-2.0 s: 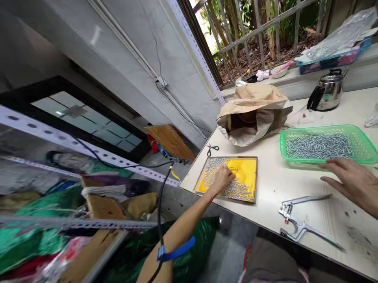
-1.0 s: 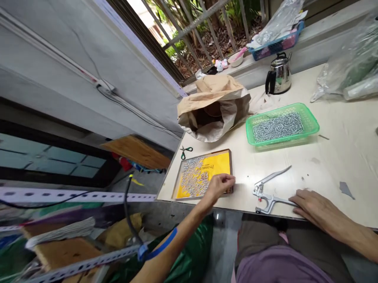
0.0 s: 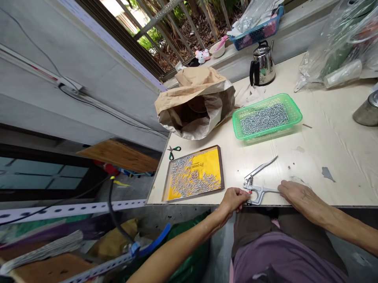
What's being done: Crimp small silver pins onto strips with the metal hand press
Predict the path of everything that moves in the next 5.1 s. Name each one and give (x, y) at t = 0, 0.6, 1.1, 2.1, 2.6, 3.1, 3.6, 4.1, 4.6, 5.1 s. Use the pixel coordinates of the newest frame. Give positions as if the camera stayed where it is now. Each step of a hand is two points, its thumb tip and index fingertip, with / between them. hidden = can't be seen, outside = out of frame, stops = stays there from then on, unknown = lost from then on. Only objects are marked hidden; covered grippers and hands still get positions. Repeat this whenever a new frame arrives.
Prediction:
metal hand press: (258, 186) (259, 186) (257, 185) (261, 178) (256, 180) (257, 182) (251, 185) (254, 184) stops
left hand: (251, 195)/(249, 198) (253, 195)/(250, 199) (253, 195)/(250, 199) (273, 178)/(270, 179) (279, 194)/(282, 184) (281, 224)/(288, 218) (206, 168)/(208, 170) (217, 156)/(222, 161) (213, 159)/(216, 161) (249, 188)/(246, 193)
right hand: (289, 196)/(277, 193) (276, 195)/(266, 167) (274, 188)/(263, 159) (274, 175)/(276, 178) (275, 171)/(273, 165) (246, 181)/(250, 189) (250, 131)/(246, 127) (268, 183)/(264, 187) (270, 189)/(265, 190) (273, 187)/(274, 194)

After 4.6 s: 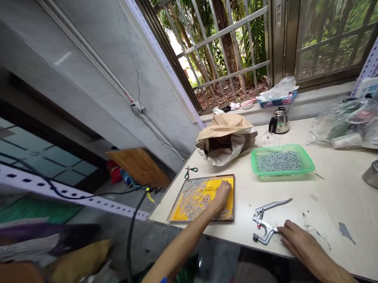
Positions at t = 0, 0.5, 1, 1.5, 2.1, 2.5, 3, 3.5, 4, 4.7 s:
metal hand press: (268, 223) (270, 224) (270, 224) (270, 226) (277, 224) (278, 221) (270, 219) (271, 225) (264, 222) (264, 222)
small silver pin: hidden (259, 229) (260, 237) (259, 238) hidden hidden hidden hidden hidden hidden
left hand: (227, 187)/(229, 190) (261, 227)/(255, 233) (264, 237)/(255, 243) (264, 238)/(257, 244) (281, 240)/(282, 216) (288, 235)/(281, 224) (292, 239)/(291, 225) (293, 258)/(299, 247) (213, 197)/(213, 201) (207, 197)/(210, 199)
right hand: (283, 233)/(277, 234) (286, 233)/(287, 241) (288, 238)/(286, 244) (287, 240)/(274, 203) (290, 240)/(279, 212) (291, 229)/(289, 225) (290, 219)/(287, 211) (262, 233)/(265, 237) (269, 195)/(259, 197) (276, 193)/(272, 192)

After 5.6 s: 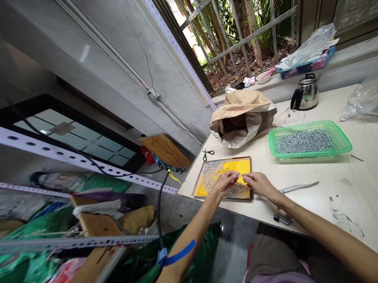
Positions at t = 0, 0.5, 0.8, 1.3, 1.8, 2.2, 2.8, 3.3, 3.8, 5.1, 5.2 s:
metal hand press: (288, 203) (288, 203) (288, 203) (291, 204) (292, 206) (293, 206) (291, 208) (302, 211) (299, 207) (291, 206) (291, 206)
small silver pin: (240, 175) (234, 176) (256, 197) (278, 210) (278, 215) (278, 217) (278, 217) hidden hidden hidden hidden
left hand: (238, 174)/(236, 176) (234, 172)/(233, 176) (255, 193)/(255, 197) (278, 209)/(273, 216) (282, 216)/(273, 221) (287, 219)/(273, 222) (287, 219)/(276, 221) (305, 225)/(304, 199) (309, 213)/(304, 210) (281, 201)/(287, 199) (256, 186)/(260, 186)
right hand: (242, 176)/(242, 181) (234, 176)/(235, 180) (264, 184)/(261, 181) (318, 225)/(308, 224) (321, 227)/(307, 224) (307, 219)/(299, 203) (309, 221)/(294, 189) (311, 223)/(298, 192) (315, 210)/(314, 215) (275, 166)/(270, 167) (289, 146)/(283, 142)

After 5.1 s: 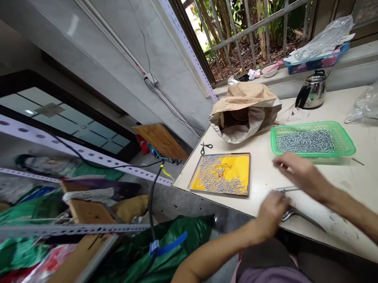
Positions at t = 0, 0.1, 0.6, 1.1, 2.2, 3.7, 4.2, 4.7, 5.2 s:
metal hand press: (289, 207) (289, 207) (288, 204) (289, 206) (289, 207) (298, 202) (291, 205) stops
left hand: (279, 200)/(285, 198) (254, 184)/(258, 184) (237, 177)/(238, 181) (284, 208)/(275, 213) (285, 218)/(274, 220) (311, 207)/(304, 207) (321, 235)/(324, 219) (321, 240)/(323, 233) (290, 215)/(297, 210)
right hand: (277, 165)/(272, 166) (293, 146)/(287, 141) (301, 206)/(298, 208) (314, 222)/(302, 221) (309, 225)/(296, 209) (316, 204)/(315, 210) (313, 191)/(311, 188) (275, 207)/(278, 211) (288, 167)/(274, 166)

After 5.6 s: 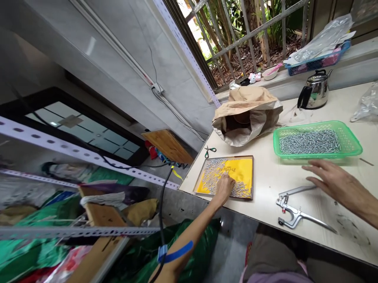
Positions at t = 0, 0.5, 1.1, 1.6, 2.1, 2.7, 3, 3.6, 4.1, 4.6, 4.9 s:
metal hand press: (293, 209) (294, 208) (296, 208) (297, 207) (295, 210) (296, 208) (305, 208) (300, 205) (295, 205) (297, 203) (299, 198)
small silver pin: hidden (249, 185) (281, 214) (284, 216) (283, 219) hidden hidden hidden hidden hidden hidden
left hand: (233, 180)/(233, 184) (248, 185)/(249, 186) (288, 213)/(279, 215) (293, 216)/(278, 220) (291, 220)/(278, 223) (293, 220)/(289, 212) (310, 222)/(314, 200) (314, 212)/(313, 205) (329, 239)/(329, 221) (325, 242)/(328, 229) (319, 238)/(326, 231)
right hand: (310, 174)/(300, 168) (316, 215)/(306, 211) (322, 225)/(307, 216) (323, 228)/(307, 218) (312, 227)/(305, 190) (313, 220)/(313, 207) (322, 227)/(312, 201) (322, 209)/(318, 208) (314, 184)/(313, 185) (279, 208)/(284, 214) (276, 201)/(271, 207)

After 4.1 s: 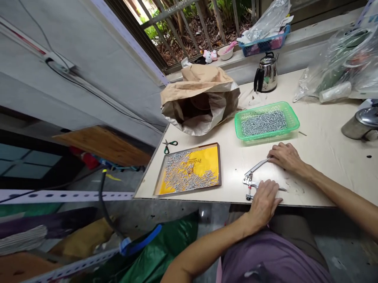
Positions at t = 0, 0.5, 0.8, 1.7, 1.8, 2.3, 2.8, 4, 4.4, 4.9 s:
metal hand press: (256, 180) (258, 177) (257, 174) (256, 182) (258, 182) (257, 182) (258, 182) (264, 181) (264, 178) (262, 178)
small silver pin: hidden hidden hidden (224, 176) (241, 182) (248, 190) (249, 192) hidden hidden hidden
left hand: (280, 198)/(280, 185) (278, 201)/(280, 191) (274, 200)/(279, 193) (223, 173)/(224, 174) (238, 180)/(237, 182) (252, 188)/(246, 194) (253, 191)/(246, 198) (268, 190)/(270, 176) (274, 185)/(273, 176) (276, 185)/(275, 175)
right hand: (269, 159)/(269, 159) (244, 186)/(248, 190) (239, 181)/(235, 187) (274, 183)/(269, 183) (274, 185)/(271, 186) (280, 187)/(274, 192) (280, 189)/(274, 193) (273, 188)/(269, 174) (277, 182)/(274, 176) (276, 181)/(275, 171)

